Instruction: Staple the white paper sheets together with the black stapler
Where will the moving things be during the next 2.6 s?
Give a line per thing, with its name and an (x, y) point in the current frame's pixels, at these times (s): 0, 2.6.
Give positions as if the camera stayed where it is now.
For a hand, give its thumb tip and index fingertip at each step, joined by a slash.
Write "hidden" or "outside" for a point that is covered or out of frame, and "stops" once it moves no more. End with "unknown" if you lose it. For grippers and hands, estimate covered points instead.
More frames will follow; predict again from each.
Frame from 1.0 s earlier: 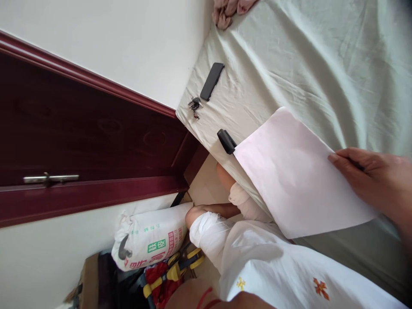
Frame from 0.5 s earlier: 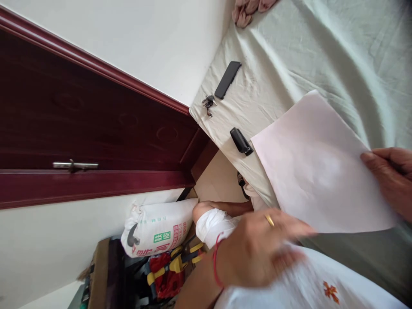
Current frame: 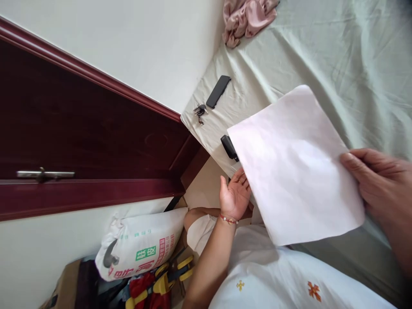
stack of white paper sheets: (297, 167) (296, 175)
left hand: (222, 173)/(242, 171) (246, 177)/(245, 172)

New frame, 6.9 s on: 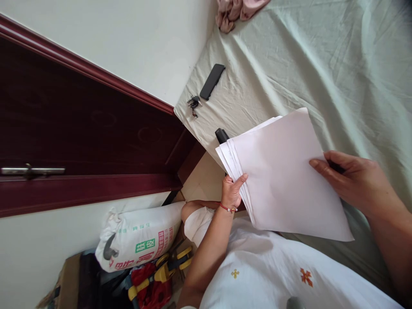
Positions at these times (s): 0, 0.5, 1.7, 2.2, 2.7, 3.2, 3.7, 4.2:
stack of white paper sheets: (282, 176) (283, 179) (284, 179) (284, 179) (284, 179) (284, 179) (266, 167) (240, 146)
left hand: (249, 174)/(244, 168) (250, 174)/(245, 168) (248, 175)/(246, 170) (249, 175)/(248, 170) (249, 174)/(248, 170) (250, 174)/(249, 169) (235, 170)/(232, 165) (216, 158)/(217, 154)
right hand: (312, 163)/(316, 168) (315, 161)/(316, 161) (315, 163)/(315, 163) (314, 162)/(315, 163) (314, 162)/(315, 163) (314, 162)/(315, 163) (317, 161)/(315, 163) (317, 165)/(308, 165)

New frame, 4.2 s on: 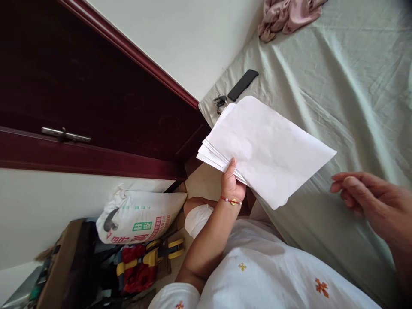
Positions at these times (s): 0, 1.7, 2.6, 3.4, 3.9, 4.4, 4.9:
stack of white paper sheets: (263, 150) (308, 204) (305, 171) (306, 170) (287, 194) (302, 195) (304, 189)
left hand: (237, 157)/(237, 153) (243, 184)/(246, 183) (248, 178)/(247, 174) (250, 174)/(250, 183) (237, 180)/(228, 193) (250, 167)/(244, 173) (253, 158)/(247, 165)
right hand: (341, 183)/(329, 182) (361, 206)/(337, 186) (336, 191)/(336, 195) (356, 174)/(348, 174) (345, 178)/(349, 158) (337, 184)/(339, 197) (341, 182)/(339, 191)

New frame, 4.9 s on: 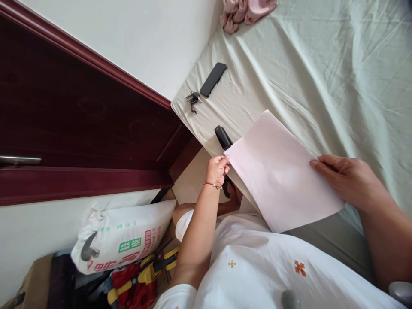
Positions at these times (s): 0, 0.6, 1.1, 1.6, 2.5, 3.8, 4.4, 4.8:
left hand: (233, 153)/(228, 161) (232, 152)/(229, 161) (233, 152)/(229, 160) (232, 150)/(229, 158) (224, 154)/(220, 149) (221, 158)/(231, 146) (225, 158)/(234, 147) (224, 158)/(230, 144)

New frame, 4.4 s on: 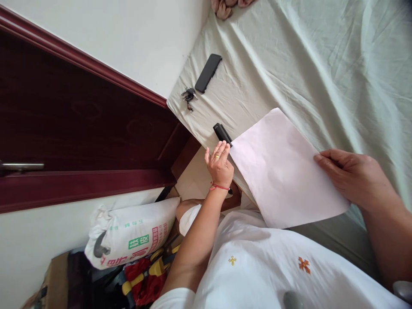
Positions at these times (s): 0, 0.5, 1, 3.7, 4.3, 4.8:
stack of white paper sheets: (287, 171) (287, 167) (279, 160) (276, 172) (276, 175) (276, 177)
left hand: (224, 157)/(233, 145) (223, 157)/(229, 143) (214, 161)/(237, 159) (235, 162)/(236, 155) (236, 161)/(237, 156) (236, 161)/(237, 159)
right hand: (316, 159)/(312, 165) (320, 155)/(317, 161) (322, 153)/(318, 157) unknown

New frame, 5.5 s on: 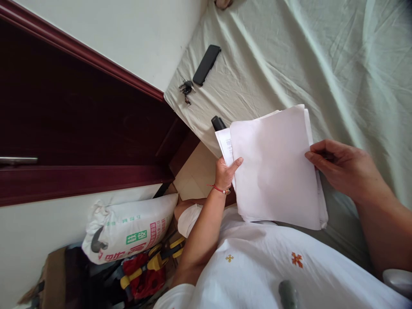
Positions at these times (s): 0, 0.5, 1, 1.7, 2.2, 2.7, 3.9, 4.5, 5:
stack of white paper sheets: (272, 167) (270, 166) (268, 162) (269, 167) (242, 132) (275, 124) (282, 156) (282, 166) (281, 164)
left hand: (243, 158)/(241, 151) (241, 160)/(238, 153) (238, 162)/(235, 152) (243, 166)/(237, 150) (215, 148)/(219, 146) (213, 157)/(205, 143) (229, 170)/(220, 156) (231, 169)/(230, 164) (231, 169)/(231, 162)
right hand: (306, 155)/(308, 156) (311, 149)/(314, 141) (309, 151)/(310, 136) (304, 159)/(299, 156) (307, 163)/(293, 143) (323, 158)/(331, 148) (307, 169)/(305, 161) (317, 174)/(302, 166) (312, 171)/(300, 164)

